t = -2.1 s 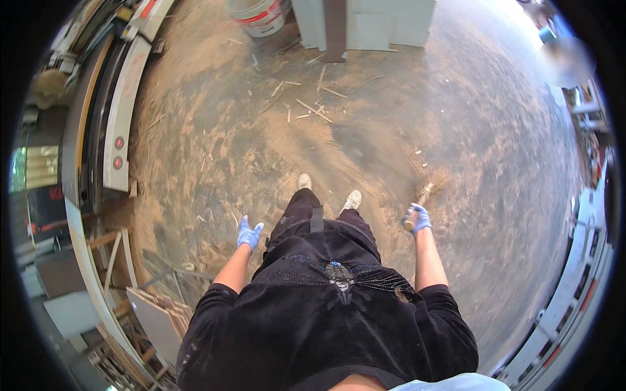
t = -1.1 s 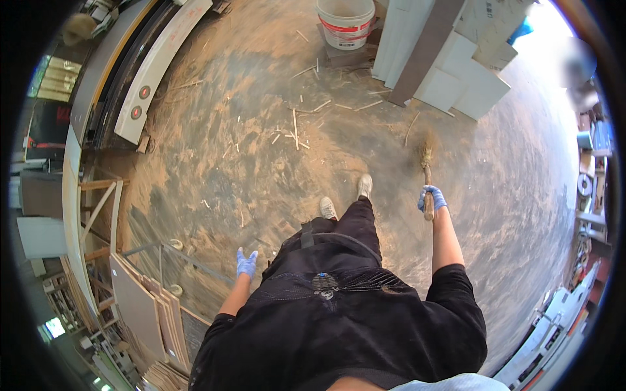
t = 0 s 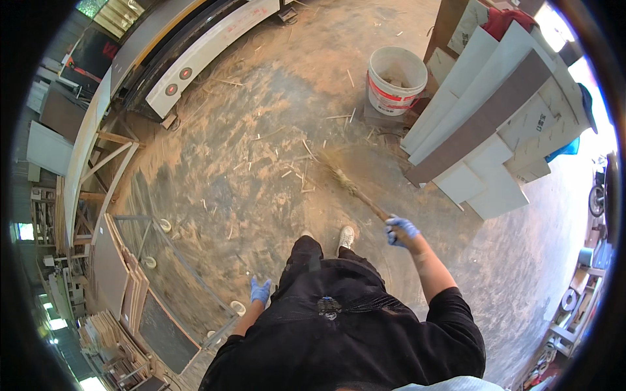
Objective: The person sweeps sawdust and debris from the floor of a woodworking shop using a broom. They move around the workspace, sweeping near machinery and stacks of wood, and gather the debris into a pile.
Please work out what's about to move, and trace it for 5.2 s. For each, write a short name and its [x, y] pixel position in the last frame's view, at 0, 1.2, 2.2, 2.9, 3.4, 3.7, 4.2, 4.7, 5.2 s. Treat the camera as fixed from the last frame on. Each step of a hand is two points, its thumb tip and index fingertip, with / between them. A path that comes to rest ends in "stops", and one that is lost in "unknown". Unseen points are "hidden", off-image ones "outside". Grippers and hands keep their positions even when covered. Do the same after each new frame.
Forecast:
straw broom with wooden handle: [360, 195] [352, 118] [323, 49] [402, 28] [393, 5] [415, 9] outside [459, 13] [411, 3]
left hand: [271, 281]/[254, 276] [232, 219]/[221, 219] [238, 141]/[226, 145] [289, 34]/[278, 33] [319, 17]/[308, 17] [329, 2]/[319, 2] outside outside [343, 17]/[329, 18]
right hand: [390, 220]/[388, 214] [343, 133]/[345, 135] [326, 59]/[324, 62] [394, 31]/[393, 31] [399, 9]/[402, 16] [408, 11]/[410, 15] outside [457, 13]/[457, 13] [405, 6]/[411, 9]

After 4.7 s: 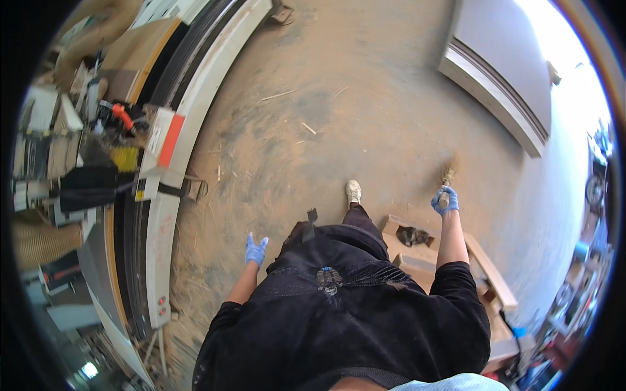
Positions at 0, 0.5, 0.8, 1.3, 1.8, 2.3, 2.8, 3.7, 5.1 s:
straw broom with wooden handle: [447, 182] [352, 173] [289, 221] [282, 223] [257, 228] [218, 181] [195, 193] [223, 256] [248, 333]
left hand: [268, 240]/[250, 233] [265, 293]/[251, 292] [255, 295]/[242, 293] [266, 308]/[257, 308] [279, 314]/[272, 318] [309, 312]/[306, 319] [325, 310]/[325, 318] [323, 304]/[324, 311] [326, 349]/[330, 352]
right hand: [443, 185]/[443, 188] [341, 200]/[353, 183] [306, 247]/[306, 226] [305, 235]/[305, 234] [288, 244]/[282, 222] [248, 183]/[244, 173] [205, 193]/[207, 192] [233, 251]/[234, 252] [253, 337]/[255, 338]

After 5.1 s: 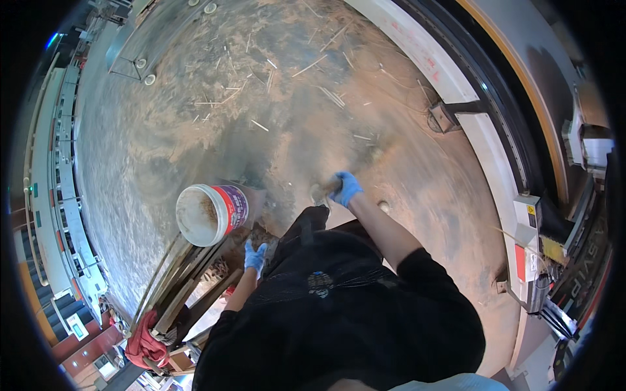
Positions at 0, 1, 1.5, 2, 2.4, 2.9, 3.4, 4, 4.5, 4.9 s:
straw broom with wooden handle: [354, 172] [325, 49] [326, 101] [266, 39] [324, 24] outside [270, 5] [261, 12] [243, 99] [255, 17]
left hand: [266, 248]/[251, 241] [234, 197]/[221, 191] [212, 158]/[206, 148] [186, 154]/[180, 152] [205, 145]/[196, 145] [215, 105]/[203, 111] [219, 113]/[209, 123] [241, 131]/[230, 143] [260, 174]/[249, 192] [263, 166]/[254, 184]
right hand: [341, 171]/[340, 176] [331, 70]/[335, 74] [316, 110]/[312, 113] [265, 55]/[264, 57] [313, 37]/[312, 41] [299, 4]/[301, 7] [252, 14]/[253, 13] [281, 12]/[283, 17] [263, 81]/[262, 89] [267, 18]/[267, 19]

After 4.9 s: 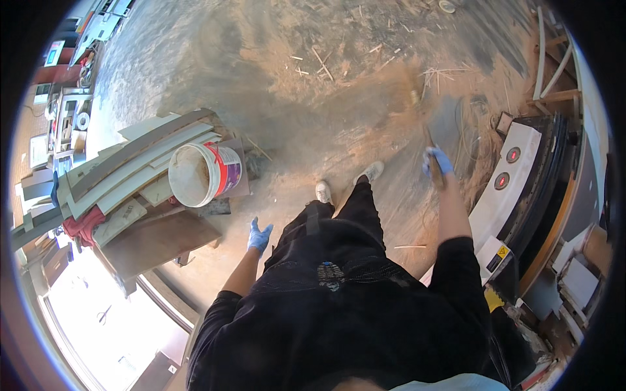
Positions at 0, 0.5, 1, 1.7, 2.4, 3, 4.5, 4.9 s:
straw broom with wooden handle: [426, 132] [381, 186] [462, 147] [318, 160] [374, 87] [295, 60] [303, 8] [429, 10]
left hand: [271, 227]/[255, 220] [278, 220]/[263, 212] [300, 218]/[281, 211] [286, 222]/[269, 221] [269, 212]/[256, 214] [264, 145]/[247, 144] [237, 95]/[228, 96] [275, 33]/[264, 28]
right hand: [426, 152]/[426, 149] [408, 221]/[404, 211] [475, 172]/[474, 173] [351, 170]/[351, 173] [394, 99]/[393, 101] [317, 69]/[318, 71] [320, 20]/[320, 23] [430, 23]/[428, 25]

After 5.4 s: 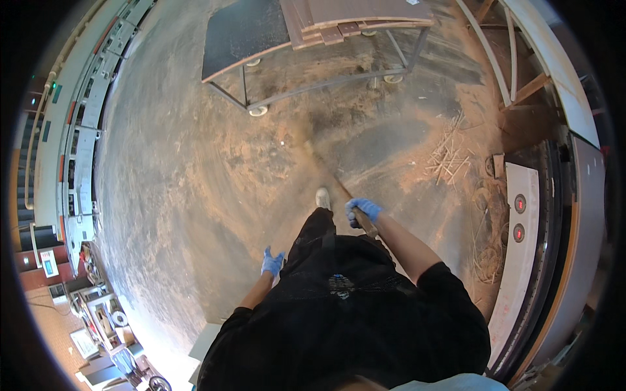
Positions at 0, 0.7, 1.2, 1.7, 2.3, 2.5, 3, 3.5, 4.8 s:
straw broom with wooden handle: [338, 183] [420, 127] [404, 99] [402, 99] [424, 98] [451, 107] [469, 146] [459, 113] [492, 91]
left hand: [282, 253]/[268, 246] [275, 180]/[263, 171] [307, 151]/[295, 141] [296, 117]/[285, 111] [311, 104]/[301, 97] [318, 104]/[308, 96] [369, 90]/[364, 81] [371, 66]/[370, 58] [404, 52]/[399, 47]
right hand: [347, 203]/[350, 208] [422, 146]/[421, 147] [424, 118]/[424, 122] [403, 121]/[401, 123] [439, 118]/[438, 120] [444, 122]/[444, 124] [465, 166]/[464, 160] [444, 95]/[441, 94] [484, 91]/[482, 91]

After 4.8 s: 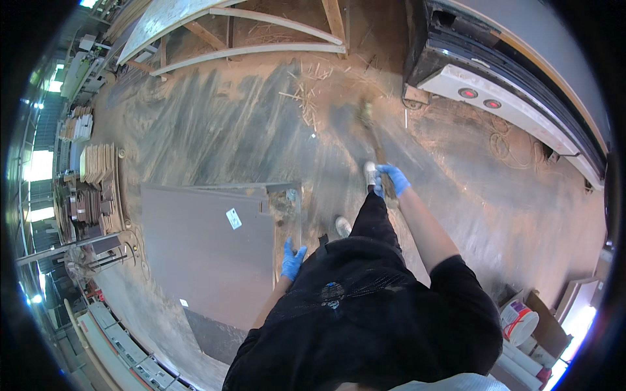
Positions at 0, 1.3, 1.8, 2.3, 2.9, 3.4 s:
straw broom with wooden handle: [377, 147] [347, 104] [329, 95] [304, 63] [386, 49] [369, 22]
left hand: [303, 247]/[289, 238] [295, 183]/[280, 177] [285, 169]/[272, 167] [281, 149]/[271, 150] [291, 100]/[281, 97] [258, 105]/[251, 107]
right hand: [378, 165]/[378, 172] [362, 139]/[365, 131] [353, 121]/[356, 111] [319, 71]/[319, 74] [395, 58]/[393, 60] [374, 30]/[374, 31]

